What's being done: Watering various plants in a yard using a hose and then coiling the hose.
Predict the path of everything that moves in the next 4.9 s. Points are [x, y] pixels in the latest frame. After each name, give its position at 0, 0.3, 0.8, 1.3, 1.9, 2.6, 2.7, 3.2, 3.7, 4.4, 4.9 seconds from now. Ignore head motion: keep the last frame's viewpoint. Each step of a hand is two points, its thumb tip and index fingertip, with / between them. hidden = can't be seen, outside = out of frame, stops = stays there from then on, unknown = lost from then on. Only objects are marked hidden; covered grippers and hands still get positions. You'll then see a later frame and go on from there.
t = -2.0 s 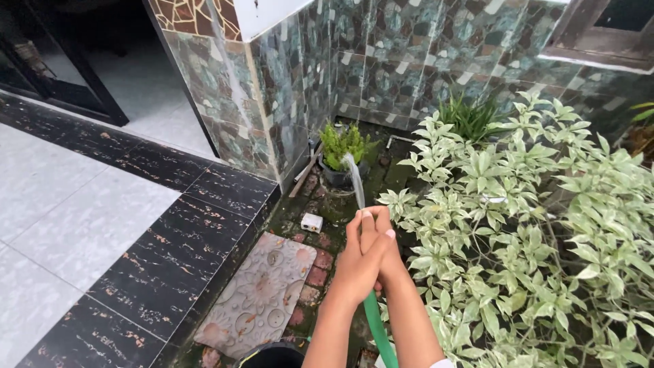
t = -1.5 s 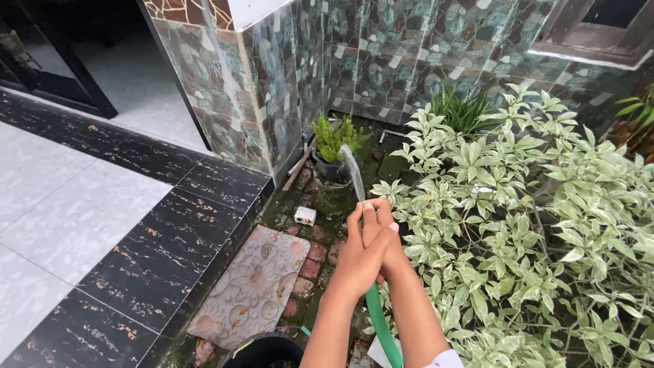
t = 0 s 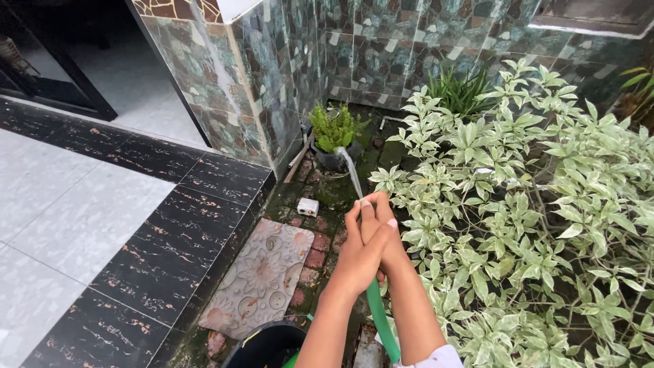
left hand: [391, 225]/[357, 205] [390, 222]/[352, 200] [387, 223]/[353, 202] [387, 224]/[353, 201] [386, 221]/[352, 200] [381, 221]/[347, 201] [379, 222]/[345, 202] [375, 225]/[341, 202] [383, 226]/[344, 200] [395, 226]/[356, 200] [403, 224]/[366, 199]
right hand: [364, 202]/[364, 204] [363, 199]/[361, 202] [361, 201]/[360, 204] [364, 201]/[364, 202] [362, 200]/[362, 201] [357, 200]/[355, 202] [355, 200]/[354, 203] [351, 201]/[351, 204] [357, 201]/[354, 204] [369, 200]/[367, 201] [378, 200]/[377, 201]

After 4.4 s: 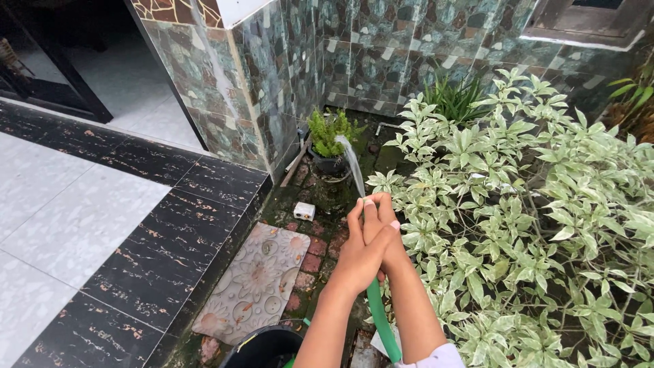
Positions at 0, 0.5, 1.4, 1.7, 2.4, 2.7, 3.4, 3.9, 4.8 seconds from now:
green garden hose: [378, 312] [384, 312] [367, 311] [374, 314] [374, 316] [370, 314] [379, 315] [368, 317] [365, 318]
left hand: [394, 226]/[355, 201] [403, 224]/[365, 201] [377, 223]/[341, 202] [385, 227]/[349, 202] [386, 228]/[348, 205] [378, 228]/[341, 205] [392, 229]/[355, 203] [378, 230]/[341, 206] [376, 231]/[341, 205]
right hand: [368, 202]/[366, 203] [376, 202]/[375, 203] [353, 202]/[352, 204] [361, 203]/[360, 206] [360, 205]/[359, 206] [353, 205]/[353, 207] [366, 204]/[365, 206] [352, 205]/[351, 208] [354, 205]/[353, 207]

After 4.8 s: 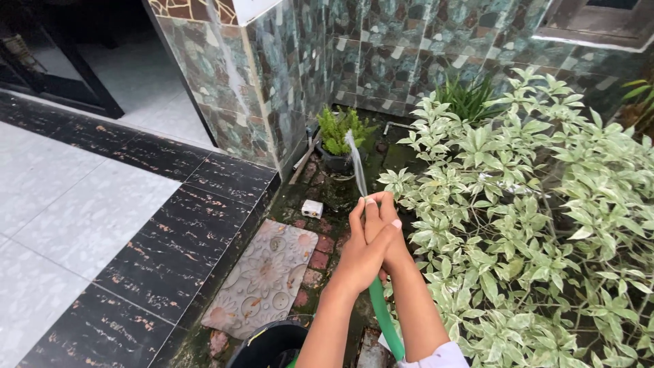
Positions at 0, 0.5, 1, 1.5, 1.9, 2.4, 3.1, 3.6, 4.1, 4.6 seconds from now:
green garden hose: [381, 312] [378, 310] [385, 307] [376, 302] [388, 303] [378, 299] [391, 301] [381, 302] [405, 342] outside
left hand: [395, 225]/[358, 200] [391, 221]/[354, 199] [401, 221]/[365, 197] [386, 216]/[351, 198] [404, 218]/[367, 196] [389, 214]/[352, 196] [406, 215]/[372, 196] [392, 216]/[356, 198] [443, 258]/[405, 222] outside
right hand: [369, 200]/[369, 202] [364, 199]/[363, 201] [375, 199]/[375, 201] [361, 197]/[360, 199] [379, 199]/[378, 200] [363, 196]/[362, 199] [382, 198]/[381, 200] [367, 197]/[366, 200] [417, 222]/[416, 223] outside

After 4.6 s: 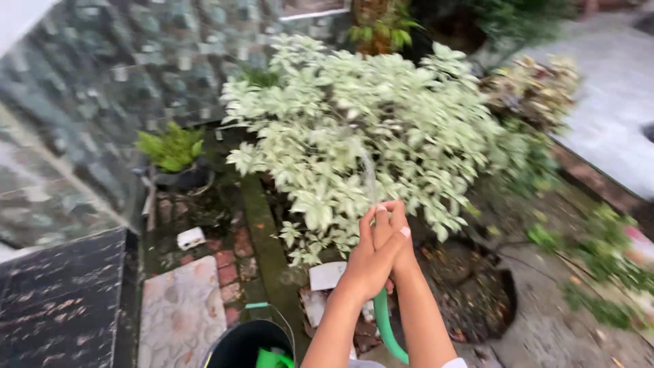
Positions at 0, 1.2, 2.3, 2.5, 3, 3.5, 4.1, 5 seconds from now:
green garden hose: [382, 319] [506, 346] [488, 177] [458, 177] [375, 185] [371, 191] [368, 199] [379, 196]
left hand: [404, 231]/[371, 208] [536, 249]/[467, 224] [545, 71]/[496, 56] [488, 75]/[441, 67] [364, 95]/[333, 88] [356, 97]/[325, 89] [347, 96]/[318, 96] [360, 92]/[328, 93]
right hand: [380, 211]/[383, 212] [463, 224]/[457, 222] [493, 62]/[493, 65] [441, 69]/[441, 72] [335, 89]/[336, 92] [329, 91]/[332, 93] [317, 98]/[321, 99] [330, 92]/[334, 93]

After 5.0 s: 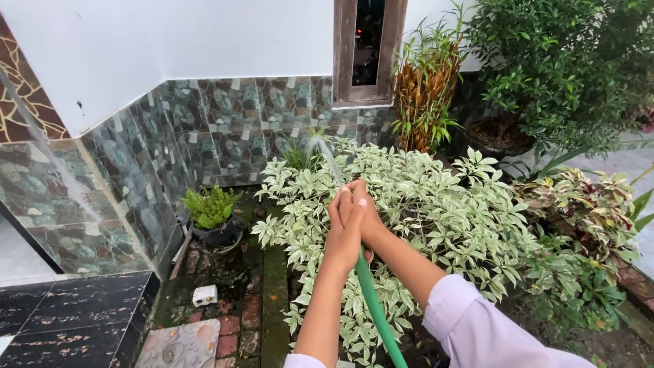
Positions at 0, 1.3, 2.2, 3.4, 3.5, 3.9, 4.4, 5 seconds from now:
green garden hose: [373, 305] [367, 322] [361, 328] [360, 319] [359, 323] [362, 328] stops
left hand: [360, 201]/[337, 192] [357, 217]/[334, 207] [351, 227]/[330, 216] [350, 214]/[330, 204] [347, 214]/[327, 203] [354, 215]/[332, 202] [351, 221]/[331, 207] [356, 224]/[334, 209]
right hand: [342, 190]/[347, 190] [340, 203]/[347, 205] [337, 213]/[344, 213] [331, 202]/[338, 202] [331, 200]/[339, 200] [338, 199]/[345, 201] [337, 206]/[344, 206] [340, 210]/[346, 210]

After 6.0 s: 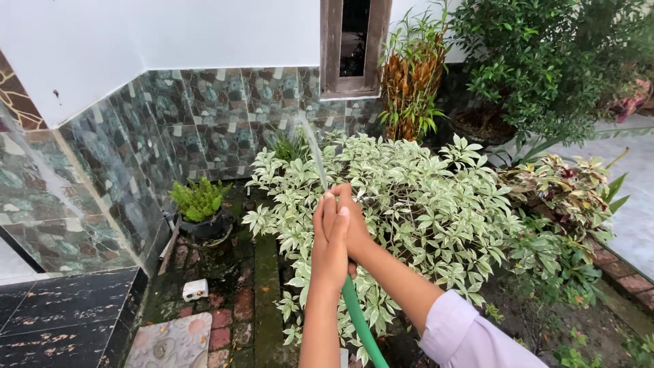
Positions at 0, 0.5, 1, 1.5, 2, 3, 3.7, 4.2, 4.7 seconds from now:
green garden hose: [357, 317] [356, 336] [357, 337] outside outside outside outside outside outside
left hand: [342, 210]/[323, 193] [337, 222]/[321, 206] [341, 232]/[323, 218] [374, 285]/[364, 281] [420, 316]/[390, 307] outside outside outside outside
right hand: [323, 200]/[331, 197] [318, 212]/[328, 208] [325, 221]/[332, 215] [359, 286]/[368, 281] [410, 304]/[411, 304] outside outside outside outside

